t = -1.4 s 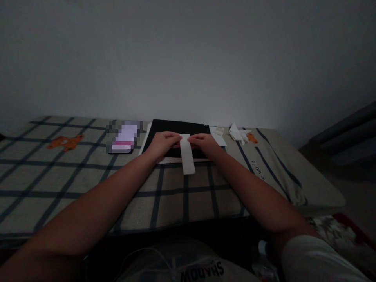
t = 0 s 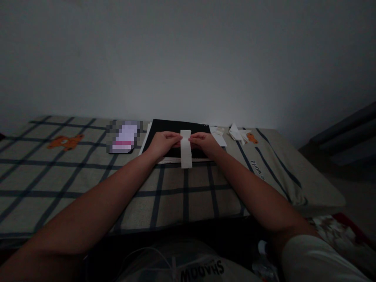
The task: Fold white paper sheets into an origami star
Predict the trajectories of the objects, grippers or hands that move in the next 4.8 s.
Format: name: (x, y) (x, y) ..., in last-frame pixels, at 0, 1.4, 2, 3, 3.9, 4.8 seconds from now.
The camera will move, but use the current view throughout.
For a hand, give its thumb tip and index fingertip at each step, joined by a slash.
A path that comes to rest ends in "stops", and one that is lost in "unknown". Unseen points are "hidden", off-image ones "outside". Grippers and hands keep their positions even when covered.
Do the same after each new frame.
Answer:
folded white paper sheet: (186, 149) (185, 139) (187, 134) stops

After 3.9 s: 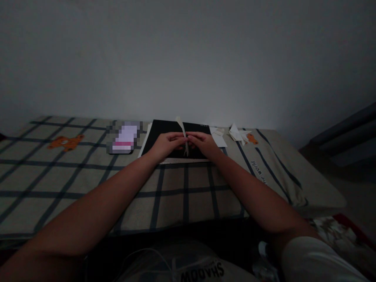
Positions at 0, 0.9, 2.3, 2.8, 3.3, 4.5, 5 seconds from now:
folded white paper sheet: (184, 134) (185, 134) (187, 123) (184, 127) (184, 134) stops
left hand: (188, 139)/(188, 136) (186, 138)/(180, 137) (179, 131)/(178, 132) (181, 135)/(174, 122) (184, 138)/(181, 137) (182, 135)/(177, 137) (182, 135)/(177, 137)
right hand: (188, 138)/(185, 134) (188, 139)/(187, 138) (194, 131)/(192, 133) (192, 135)/(191, 132) (191, 137)/(192, 136) (189, 139)/(191, 140) (189, 139)/(191, 140)

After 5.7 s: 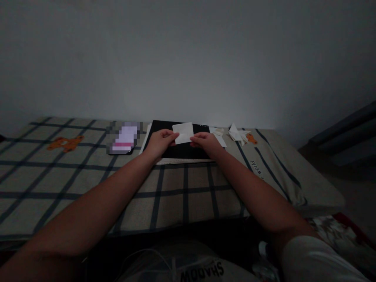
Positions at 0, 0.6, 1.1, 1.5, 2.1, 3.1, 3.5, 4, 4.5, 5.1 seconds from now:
folded white paper sheet: (183, 133) (185, 136) (183, 141) (182, 142) (180, 140) (180, 139) (179, 141) (179, 142) stops
right hand: (189, 139)/(191, 139) (191, 136)/(190, 135) (188, 142)/(190, 144) (189, 141)/(189, 142) (187, 147)/(184, 142) (187, 139)/(184, 140) (186, 141)/(182, 138) (186, 141)/(184, 141) (185, 140)/(181, 140) (188, 136)/(185, 136)

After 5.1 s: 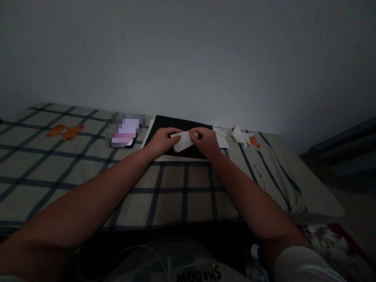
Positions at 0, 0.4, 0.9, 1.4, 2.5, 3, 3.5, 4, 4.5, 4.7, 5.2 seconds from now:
folded white paper sheet: (183, 141) (183, 141) (183, 141) (183, 143) (183, 144) (183, 145) (188, 144) (185, 134) (184, 130) stops
left hand: (181, 138)/(184, 134) (184, 135)/(184, 134) (183, 134)/(183, 133) (183, 136)/(183, 136) (183, 137)/(182, 137) (184, 136)/(183, 137) (184, 138)/(184, 139) (178, 133)/(178, 128) (177, 131)/(179, 127) (176, 132)/(181, 129) (179, 134)/(181, 129)
right hand: (190, 134)/(187, 134) (191, 134)/(189, 133) (190, 134)/(191, 134) (189, 135)/(190, 136) (187, 135)/(186, 136) (185, 137)/(187, 135) (192, 136)/(186, 131) (193, 130)/(193, 125) (192, 134)/(190, 129) stops

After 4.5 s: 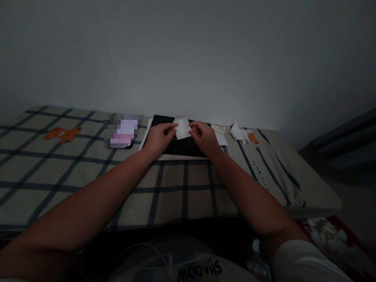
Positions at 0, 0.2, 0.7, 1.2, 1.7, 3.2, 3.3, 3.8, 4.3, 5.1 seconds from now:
right hand: (191, 132)/(188, 128) (191, 132)/(187, 127) (191, 133)/(188, 128) (193, 130)/(191, 133) (188, 132)/(186, 133) (187, 132)/(188, 134) (187, 133)/(187, 134) (184, 135)/(185, 137) (183, 136)/(183, 137) (183, 139)/(181, 140)

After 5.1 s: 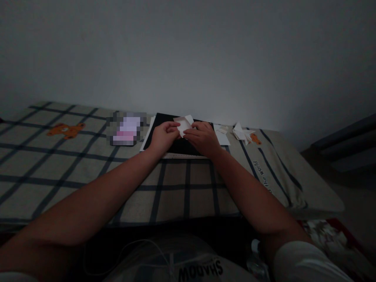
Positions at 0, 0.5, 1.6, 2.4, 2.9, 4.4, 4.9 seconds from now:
left hand: (180, 133)/(180, 126) (181, 131)/(180, 126) (186, 130)/(177, 129) (184, 130)/(172, 128) (184, 131)/(172, 128) (182, 129)/(171, 125) (181, 128)/(171, 125)
right hand: (186, 138)/(183, 139) (186, 138)/(182, 138) (187, 127)/(188, 135) (186, 128)/(188, 135) (186, 127)/(189, 136) (189, 127)/(191, 136) (190, 127)/(190, 132)

